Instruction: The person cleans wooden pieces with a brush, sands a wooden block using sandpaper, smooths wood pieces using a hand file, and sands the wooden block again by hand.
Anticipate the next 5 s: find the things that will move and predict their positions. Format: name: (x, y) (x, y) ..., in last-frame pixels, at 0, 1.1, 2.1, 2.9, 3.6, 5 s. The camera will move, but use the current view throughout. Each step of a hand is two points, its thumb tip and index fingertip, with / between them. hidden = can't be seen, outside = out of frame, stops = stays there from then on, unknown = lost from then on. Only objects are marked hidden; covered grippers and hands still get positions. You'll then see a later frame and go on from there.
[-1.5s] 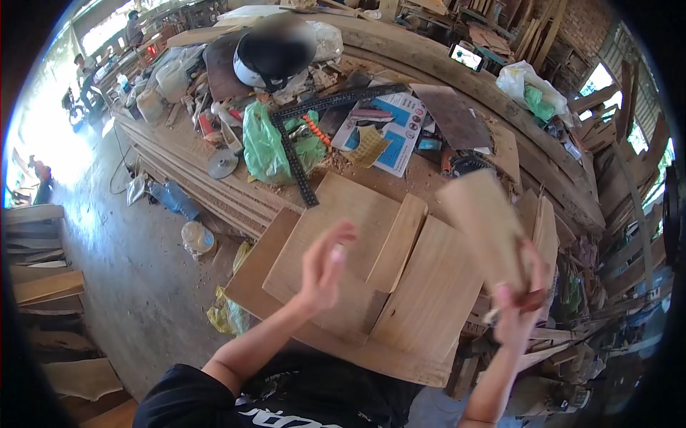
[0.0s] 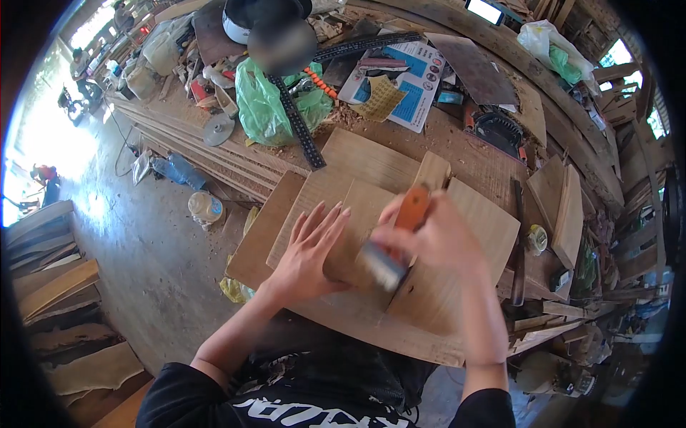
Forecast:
small light wooden block: (359, 230) (369, 252) (376, 222) (382, 202) (379, 206) (389, 200)
paintbrush with orange handle: (394, 241) (358, 220) (390, 187) (353, 249) (363, 190) (369, 229)
left hand: (348, 284)/(348, 212) (356, 247)/(343, 172) (372, 234)/(363, 179) (358, 241)/(364, 227) (372, 205)/(372, 187) (390, 250)/(387, 233)
right hand: (380, 226)/(394, 225) (344, 216)/(368, 207) (376, 184)/(395, 179) (401, 154)/(397, 153) (398, 155)/(400, 152) (413, 142)/(394, 155)

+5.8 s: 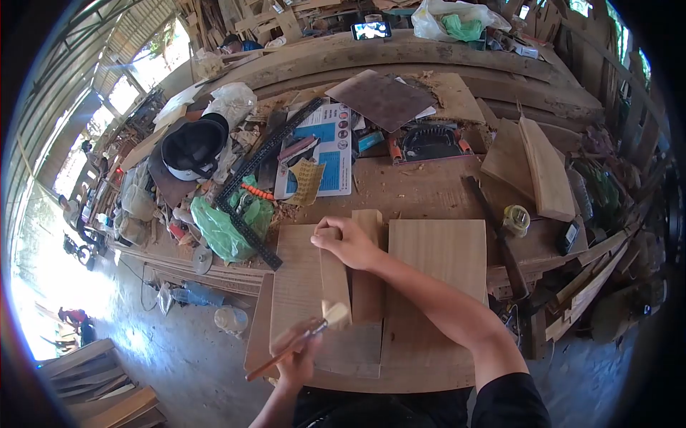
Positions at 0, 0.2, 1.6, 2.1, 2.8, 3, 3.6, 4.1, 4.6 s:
small light wooden block: (334, 276) (340, 281) (339, 278) (339, 279) (334, 293) (331, 296) (334, 300) (335, 305) (330, 291)
paintbrush with orange handle: (302, 337) (300, 314) (309, 314) (310, 301) (308, 289) (308, 278) (320, 293) (317, 289) (333, 302)
left hand: (318, 329)/(311, 316) (321, 313)/(317, 303) (331, 315)/(326, 310) (328, 303)/(325, 297) (323, 288)/(319, 282) (321, 279)/(317, 277) (325, 308)/(313, 312) (321, 299)/(313, 301) (340, 316)/(336, 309)
right hand: (311, 239)/(317, 241) (322, 236)/(316, 231) (322, 227)/(321, 226) (324, 227)/(319, 226) (323, 238)/(318, 239) (323, 240)/(319, 239) (320, 258)/(324, 250) stops

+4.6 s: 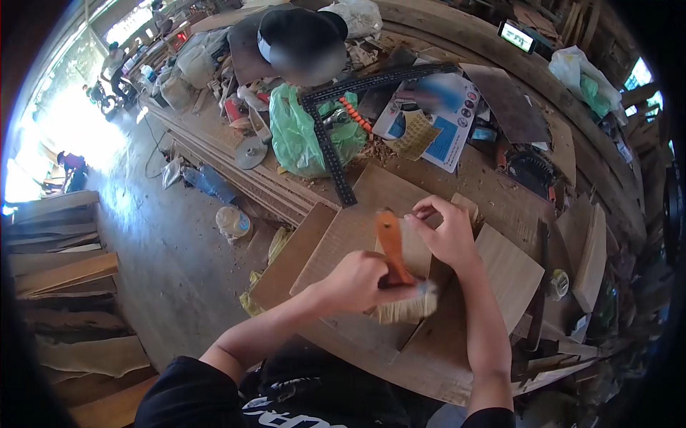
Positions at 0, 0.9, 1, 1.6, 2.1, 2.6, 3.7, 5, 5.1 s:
small light wooden block: (407, 262) (402, 249) (409, 244) stops
paintbrush with orange handle: (399, 273) (399, 247) (393, 232) (412, 231) stops
left hand: (411, 295)/(403, 284) (413, 268)/(403, 250) (406, 246)/(390, 217) (258, 171)/(413, 49) (134, 273)/(229, 100) (188, 328)/(291, 158) (312, 338)/(392, 171) (544, 272)/(529, 230) (547, 271)/(531, 227)
right hand: (408, 219)/(417, 210) (416, 207)/(420, 202) (417, 207)/(421, 204) (447, 181)/(448, 179) (537, 210)/(514, 186) (503, 223)/(484, 201) (498, 232)/(487, 206) (641, 330)/(648, 320) (646, 320)/(652, 315)

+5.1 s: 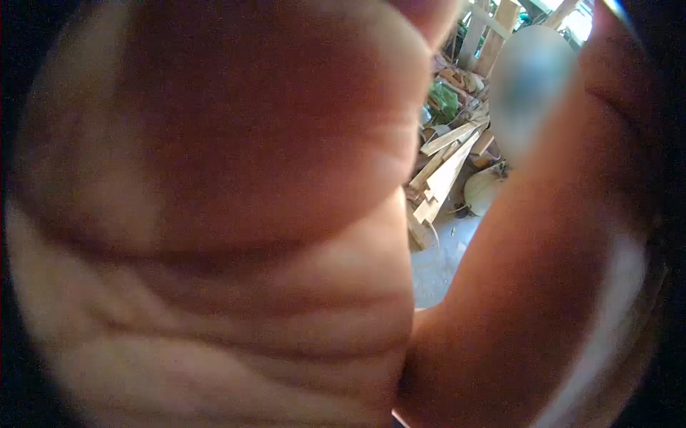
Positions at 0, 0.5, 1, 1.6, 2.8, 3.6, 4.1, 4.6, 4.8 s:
small light wooden block: (173, 295) (173, 295) (173, 295) (175, 304) (171, 306) (158, 309) stops
paintbrush with orange handle: (153, 296) (153, 296) (153, 296) (158, 294) (142, 302) (175, 305) (158, 285) (152, 311) (130, 287)
left hand: (148, 283)/(143, 250) (144, 354)/(129, 318) unknown
right hand: (436, 107)/(446, 92) (410, 129)/(423, 112) (404, 122)/(419, 102) (171, 289)/(162, 254) (157, 255)/(162, 249) (155, 248)/(159, 244) stops

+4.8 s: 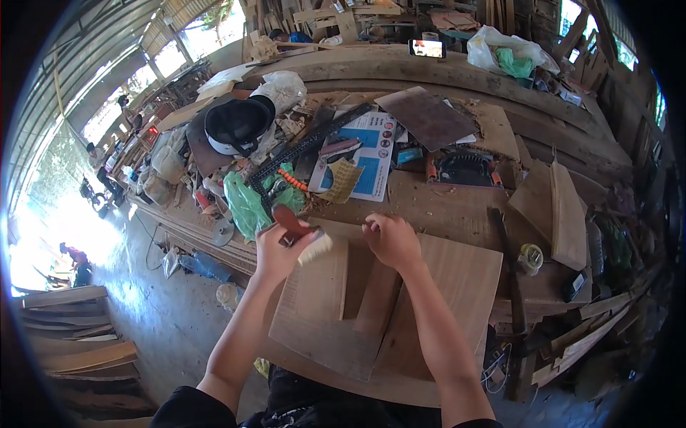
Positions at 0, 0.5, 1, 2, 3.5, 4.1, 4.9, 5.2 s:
small light wooden block: (322, 278) (322, 278) (322, 278) (323, 281) (333, 266) (332, 267) (325, 283) (335, 288)
paintbrush with orange handle: (300, 235) (313, 286) (313, 304) (301, 276) (367, 300) (312, 258) (287, 292) (306, 297)
left hand: (311, 236)/(304, 227) (323, 287)/(322, 278) (321, 310)/(325, 298) (314, 279)/(316, 260) (361, 313)/(361, 283) (309, 259)/(302, 236) (280, 299)/(285, 283) (297, 309)/(303, 298)
right hand: (367, 227)/(370, 223) (365, 230)/(368, 225) (366, 232)/(369, 228) (364, 230)/(366, 224) (368, 224)/(372, 220) (369, 228)/(370, 221) (310, 316)/(317, 276) (323, 325)/(344, 290)

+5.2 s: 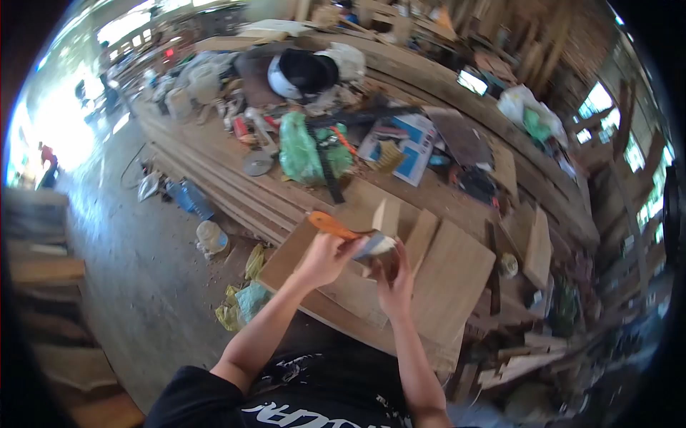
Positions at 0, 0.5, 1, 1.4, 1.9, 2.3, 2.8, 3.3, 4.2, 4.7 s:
small light wooden block: (384, 235) (396, 259) (380, 267) (379, 266) (377, 262) (371, 250) (362, 259) stops
paintbrush with orange handle: (356, 238) (341, 241) (389, 199) (415, 199) stops
maroon sandpaper piece with yellow backing: (387, 156) (387, 156) (387, 156) (389, 157) (390, 161) (363, 262) (374, 277) (372, 253) (370, 261) (363, 271)
left hand: (361, 242)/(362, 236) (353, 238)/(348, 245) (403, 194)/(386, 201) (400, 165)/(393, 155) (393, 164)/(389, 159) (354, 248)/(354, 239) (346, 293)/(335, 253) (354, 302)/(325, 246) (357, 303)/(323, 247) (350, 301)/(326, 250)
right hand: (374, 261)/(397, 237) (389, 288)/(413, 260) (372, 309)/(379, 288) (369, 310)/(378, 285) (369, 308)/(378, 285) (374, 296)/(384, 279) (346, 309)/(366, 274) (358, 271)/(364, 248) (358, 280)/(367, 256) (350, 294)/(358, 269)

